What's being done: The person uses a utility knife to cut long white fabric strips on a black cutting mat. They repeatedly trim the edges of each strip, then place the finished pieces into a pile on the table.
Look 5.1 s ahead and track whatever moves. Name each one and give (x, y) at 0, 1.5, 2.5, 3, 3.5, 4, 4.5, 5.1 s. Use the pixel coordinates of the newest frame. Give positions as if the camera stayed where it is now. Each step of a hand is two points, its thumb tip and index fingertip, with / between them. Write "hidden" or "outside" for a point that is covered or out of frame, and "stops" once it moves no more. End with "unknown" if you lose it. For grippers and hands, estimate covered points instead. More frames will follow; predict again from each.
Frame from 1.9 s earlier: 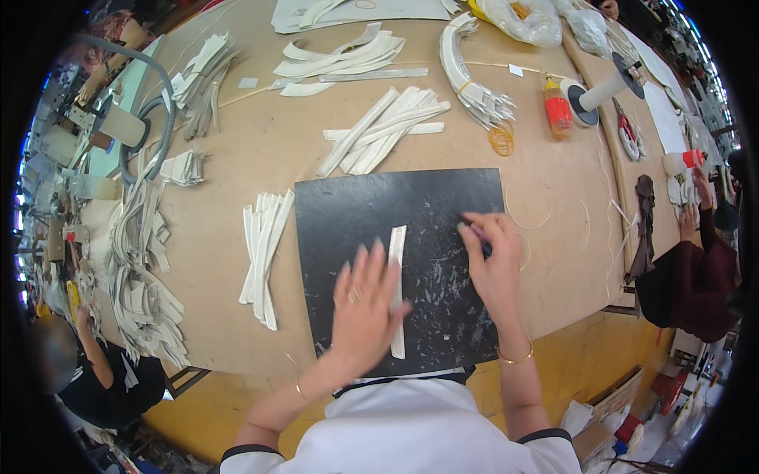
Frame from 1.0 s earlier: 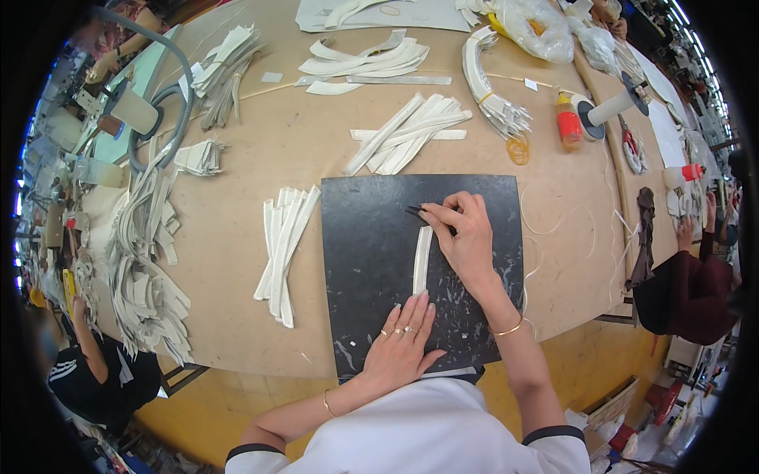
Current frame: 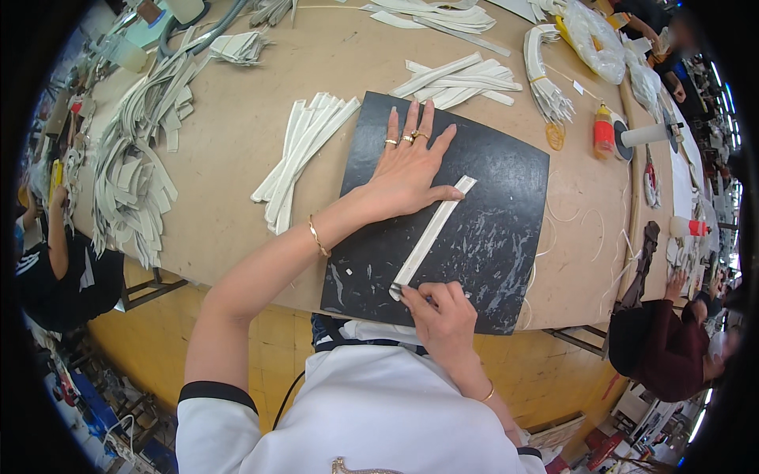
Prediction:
black thread snips: (413, 296) (478, 192) (527, 136) (423, 129) (552, 177) (566, 263) (504, 344) (480, 333)
white fabric strip: (432, 236) hidden hidden hidden (293, 173) stops
white fabric strip: hidden hidden (365, 5) (356, 23) (450, 194) (450, 205) (461, 242) (461, 242)
white fabric strip: hidden hidden (393, 52) (395, 135) (482, 99) stops
thin white tape: hidden hidden hidden hidden hidden (550, 237) (484, 298) (435, 319)
left hand: (458, 196)/(451, 126) (412, 89)/(407, 76) (347, 22)/(357, 27) (323, 36)/(342, 42) (425, 249)/(430, 199) (430, 264)/(435, 211) (473, 308)/(479, 288) (420, 333)/(424, 326)
right hand: (407, 300)/(405, 288) (460, 184)/(462, 176) (504, 116)/(512, 98) (432, 135)/(415, 111) (543, 174)/(554, 169) (552, 246)/(554, 249) (494, 294)/(510, 296) (444, 337)/(441, 310)

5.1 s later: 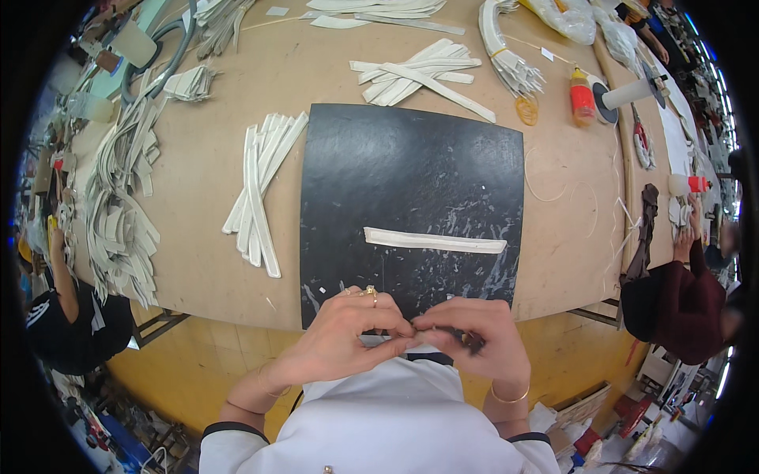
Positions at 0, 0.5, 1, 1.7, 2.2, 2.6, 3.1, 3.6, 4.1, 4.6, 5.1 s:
black thread snips: (463, 338) (444, 309) (425, 294) (428, 267) (408, 247) (404, 243) (412, 240) (410, 239) (411, 240) (422, 238) (413, 242)
thin white tape: (414, 328) (399, 318) (391, 296) (389, 258) (388, 245) (383, 239) (385, 236) stops
left hand: (402, 343)/(404, 336) (389, 326)/(388, 319) (382, 301)/(382, 296) (346, 261)/(348, 253) (371, 276)/(375, 247) (371, 274)/(376, 246) (371, 270)/(377, 248) (373, 275)/(377, 247) (372, 270)/(375, 234) stops
right hand: (426, 345)/(417, 319) (403, 319)/(401, 313) (394, 305)/(395, 290) (407, 266)/(404, 260) (405, 252)/(402, 240) (398, 245)/(402, 237) (392, 244)/(397, 240) (400, 241)/(407, 241) (404, 243)/(407, 239) (400, 235)/(415, 238) (402, 239)/(414, 237)

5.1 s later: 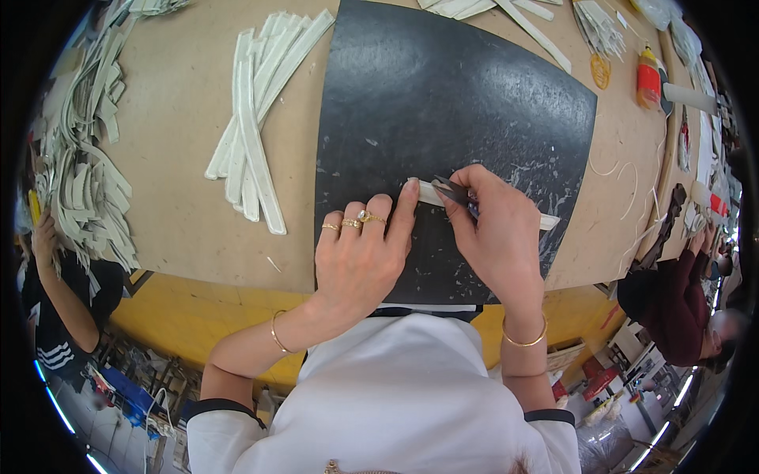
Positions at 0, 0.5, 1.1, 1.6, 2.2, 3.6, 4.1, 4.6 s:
black thread snips: (458, 196) (450, 192) (464, 192) (460, 192) (521, 234) (482, 209) (484, 217) (477, 210)
white fabric strip: (484, 206) (484, 206) (468, 203) (461, 199) (457, 205) (453, 203) stops
thin white tape: (428, 186) (426, 185) (421, 177) (418, 177) (456, 199) (447, 194) stops
left hand: (394, 222)/(409, 182) (393, 216)/(413, 175) (413, 241)/(413, 192) (408, 243)/(410, 187) (398, 226)/(409, 174) (424, 249)/(423, 183) (431, 242)/(420, 178) (434, 255)/(442, 196)
right hand: (446, 190)/(459, 189) (441, 192)/(459, 191) (441, 185)/(454, 189) (435, 187)/(447, 193) (496, 226)/(502, 238) (463, 204)/(473, 212) (465, 211)/(473, 218) (465, 214)/(472, 216)

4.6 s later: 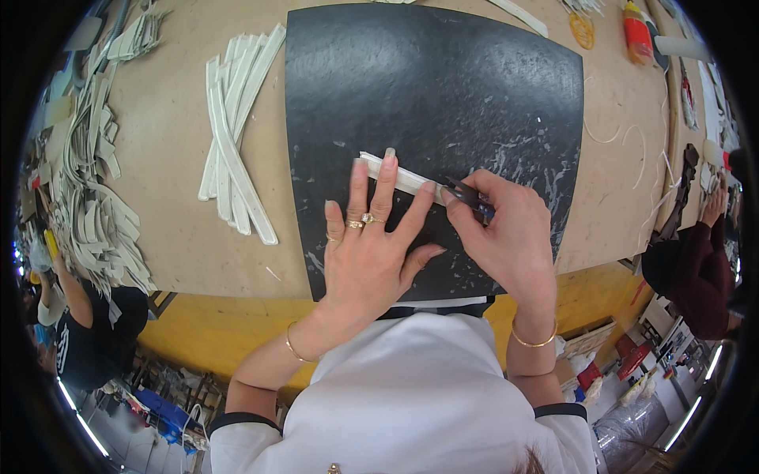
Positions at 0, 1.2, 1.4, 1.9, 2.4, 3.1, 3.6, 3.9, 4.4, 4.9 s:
black thread snips: (468, 197) (501, 212) (501, 211) (471, 187) (469, 189) (531, 222) (530, 222) (529, 222) (521, 222) (517, 215)
white fabric strip: (439, 193) (428, 183) (428, 182) (397, 168) stops
thin white tape: (436, 185) (429, 177) (429, 176) (399, 162) (400, 164) stops
left hand: (432, 248)/(430, 187) (438, 257)/(439, 191) (440, 257)/(441, 190) (417, 236)/(407, 167) (427, 253)/(428, 186) (434, 258)/(398, 162) (427, 243)/(406, 169) (447, 257)/(438, 188) stops
right hand: (455, 202)/(465, 204) (479, 208)/(488, 214) (479, 208)/(488, 213) (451, 187)/(459, 191) (454, 192)/(463, 193) (505, 213)/(513, 225) (504, 213)/(512, 224) (504, 214)/(512, 224) (494, 215)/(506, 219) (496, 208)/(508, 215)

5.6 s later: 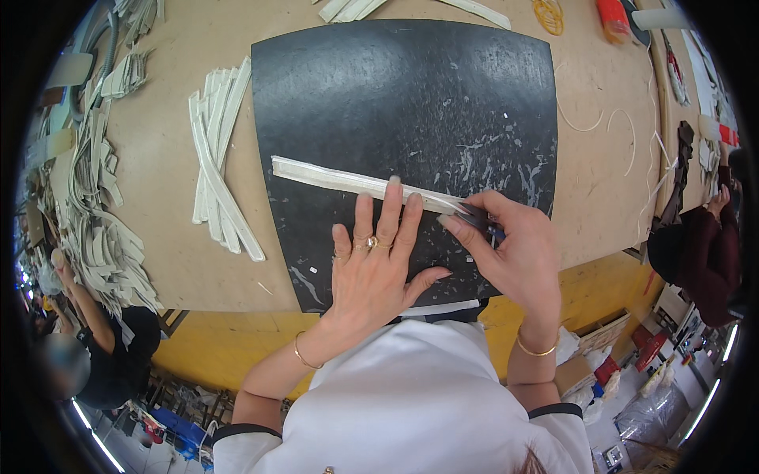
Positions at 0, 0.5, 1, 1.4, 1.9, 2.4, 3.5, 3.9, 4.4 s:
black thread snips: (476, 218) (455, 206) (493, 211) (491, 211) (495, 210) (497, 210) (477, 212) (472, 202) (472, 204)
white fabric strip: (474, 7) (474, 7) (474, 7) (474, 7) (474, 7) (474, 7) (474, 7) outside outside
left hand: (442, 270)/(412, 196) (440, 267)/(408, 192) (444, 271)/(414, 194) (453, 271)/(438, 204) (454, 267)/(442, 214) (454, 294)/(437, 293) (421, 188)/(426, 160) (403, 3)/outside outside
right hand: (453, 220)/(468, 212) (436, 207)/(451, 205) (469, 208)/(483, 208) (470, 208)/(482, 209) (470, 204)/(485, 209) (473, 204)/(490, 213) (457, 214)/(475, 210) (456, 206)/(465, 199) (458, 208)/(466, 200)

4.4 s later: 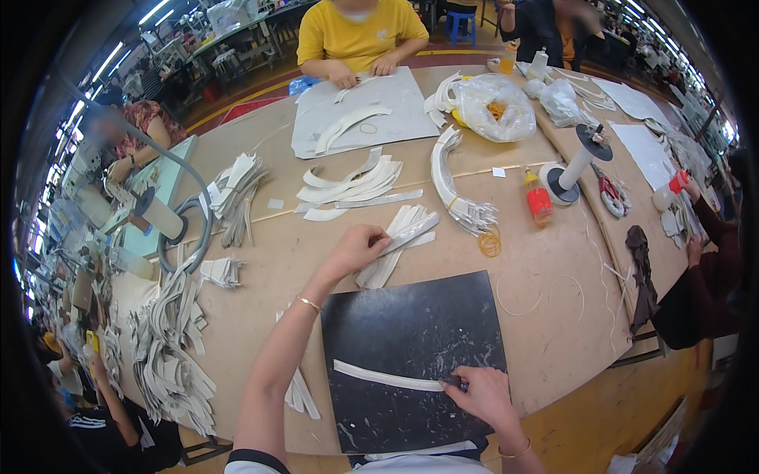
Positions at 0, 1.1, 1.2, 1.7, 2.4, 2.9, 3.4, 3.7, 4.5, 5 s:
black thread snips: (457, 383) (457, 383) (457, 383) (460, 382) (465, 381) (465, 383) (471, 380) (469, 381) (470, 379) (471, 375)
left hand: (388, 243)/(387, 246) (375, 243)/(375, 243) (370, 239)/(371, 241) (371, 254)/(374, 244) (427, 407)/(422, 380) (432, 413)/(428, 381) (434, 415)/(433, 383) (438, 416)/(445, 385) (357, 386)/(337, 354) (431, 409)/(434, 380)
right hand: (446, 386)/(454, 381) (447, 387)/(458, 386) (447, 387)/(457, 385) (444, 385)/(458, 383) (449, 381)/(462, 382) (450, 385)/(460, 385) (456, 382)/(466, 382) stops

